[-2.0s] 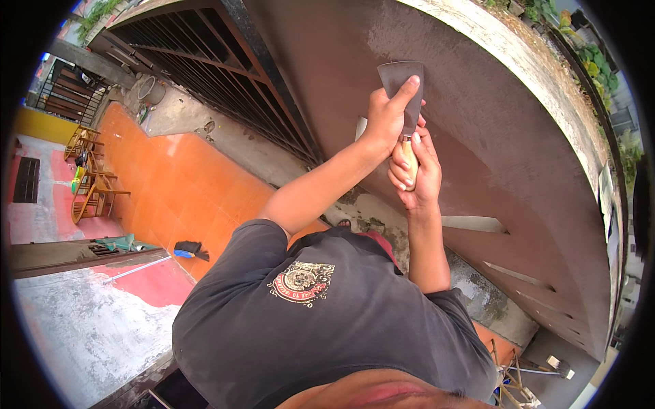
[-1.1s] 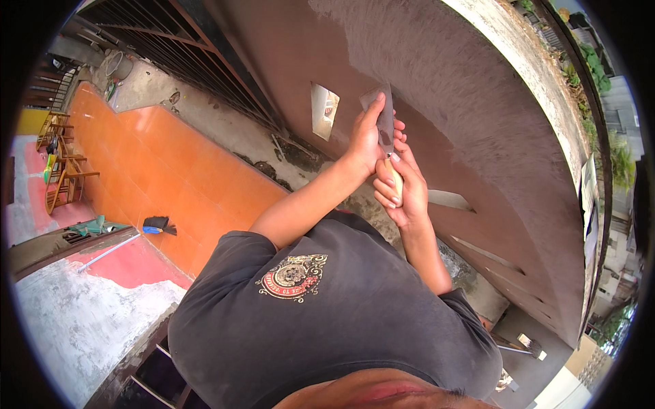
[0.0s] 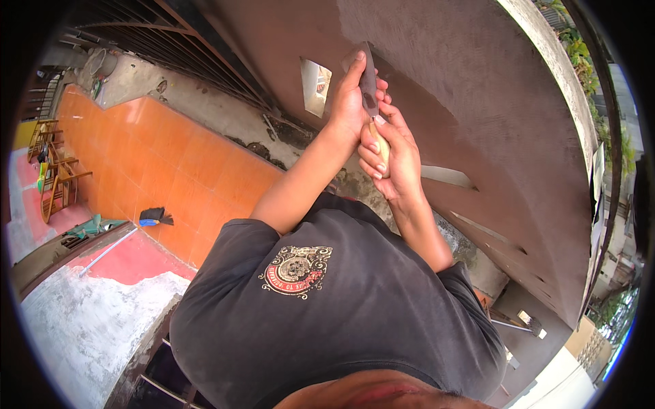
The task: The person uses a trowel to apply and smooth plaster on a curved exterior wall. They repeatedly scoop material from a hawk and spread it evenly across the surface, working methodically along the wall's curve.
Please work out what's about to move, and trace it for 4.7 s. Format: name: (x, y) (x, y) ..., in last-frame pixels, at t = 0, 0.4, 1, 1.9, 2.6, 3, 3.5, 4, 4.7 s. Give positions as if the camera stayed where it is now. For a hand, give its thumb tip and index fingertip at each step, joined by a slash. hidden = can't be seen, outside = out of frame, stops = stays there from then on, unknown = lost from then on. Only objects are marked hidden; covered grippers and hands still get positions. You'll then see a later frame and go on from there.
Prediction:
metal scraper with wooden handle: (372, 109) (379, 118) (375, 115) (377, 115) (371, 107) (363, 100) (358, 85) (447, 152) (385, 124)
left hand: (360, 56)/(375, 75) (365, 57)/(377, 78) (364, 54)/(376, 75) (368, 59)/(380, 79) (358, 44)/(371, 66) (359, 46)/(369, 68) (349, 27)/(360, 48) (369, 111)/(379, 120) (372, 113)/(376, 86)
right hand: (384, 125)/(377, 108) (381, 125)/(375, 109) (382, 124)/(376, 107) (386, 128)/(382, 110) (377, 115)/(371, 100) (372, 115)/(367, 97) (365, 99)/(360, 80) (445, 167)/(446, 142) (391, 140)/(385, 116)

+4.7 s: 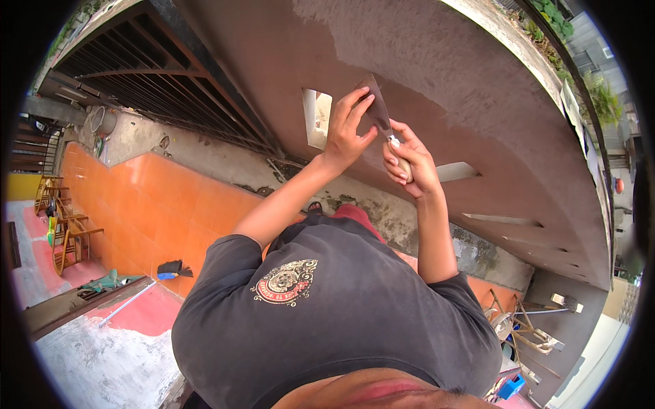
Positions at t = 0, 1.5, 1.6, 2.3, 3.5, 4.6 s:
left hand: (373, 124)/(372, 98) (365, 104)/(373, 91) (365, 105)/(372, 91) (370, 103)/(382, 92) (371, 108)/(384, 94) (369, 95)/(380, 84)

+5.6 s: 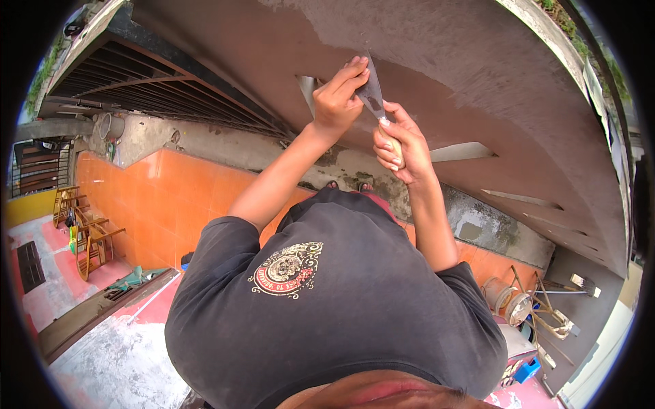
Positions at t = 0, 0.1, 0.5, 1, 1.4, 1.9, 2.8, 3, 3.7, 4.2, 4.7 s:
metal scraper with wooden handle: (380, 112) (372, 106) (369, 108) (363, 105) (362, 103) (360, 95) (429, 120) (386, 82) (319, 126) (219, 263) (195, 288)
left hand: (356, 83)/(364, 73) (353, 80)/(360, 70) (343, 74)/(352, 65) (338, 73)/(350, 64) (337, 71)/(348, 61) (329, 70)/(344, 55) (352, 106)/(357, 96) (347, 115)/(352, 107) (304, 189)/(303, 179) (227, 263)/(237, 241) (203, 283)/(208, 262)
right hand: (383, 120)/(375, 104) (380, 117)/(373, 102) (371, 113)/(364, 98) (370, 112)/(362, 95) (369, 110)/(362, 95) (370, 106)/(360, 90) (436, 130)/(422, 106) (396, 97)/(385, 79) (329, 139)/(315, 123) (237, 266)/(218, 257) (209, 287)/(188, 278)

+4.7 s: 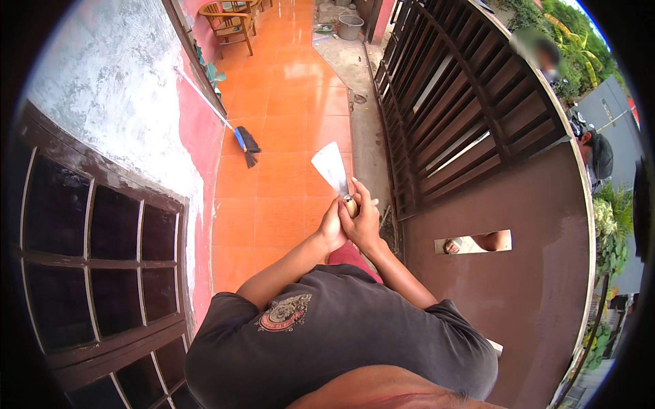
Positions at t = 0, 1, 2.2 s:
metal scraper with wooden handle: (341, 185) (372, 96) (393, 153)
left hand: (339, 192)/(363, 195) (323, 93)/(344, 110) (290, 93)/(317, 120)
right hand: (346, 202)/(358, 178) (360, 106)/(370, 103) (374, 157)/(381, 158)

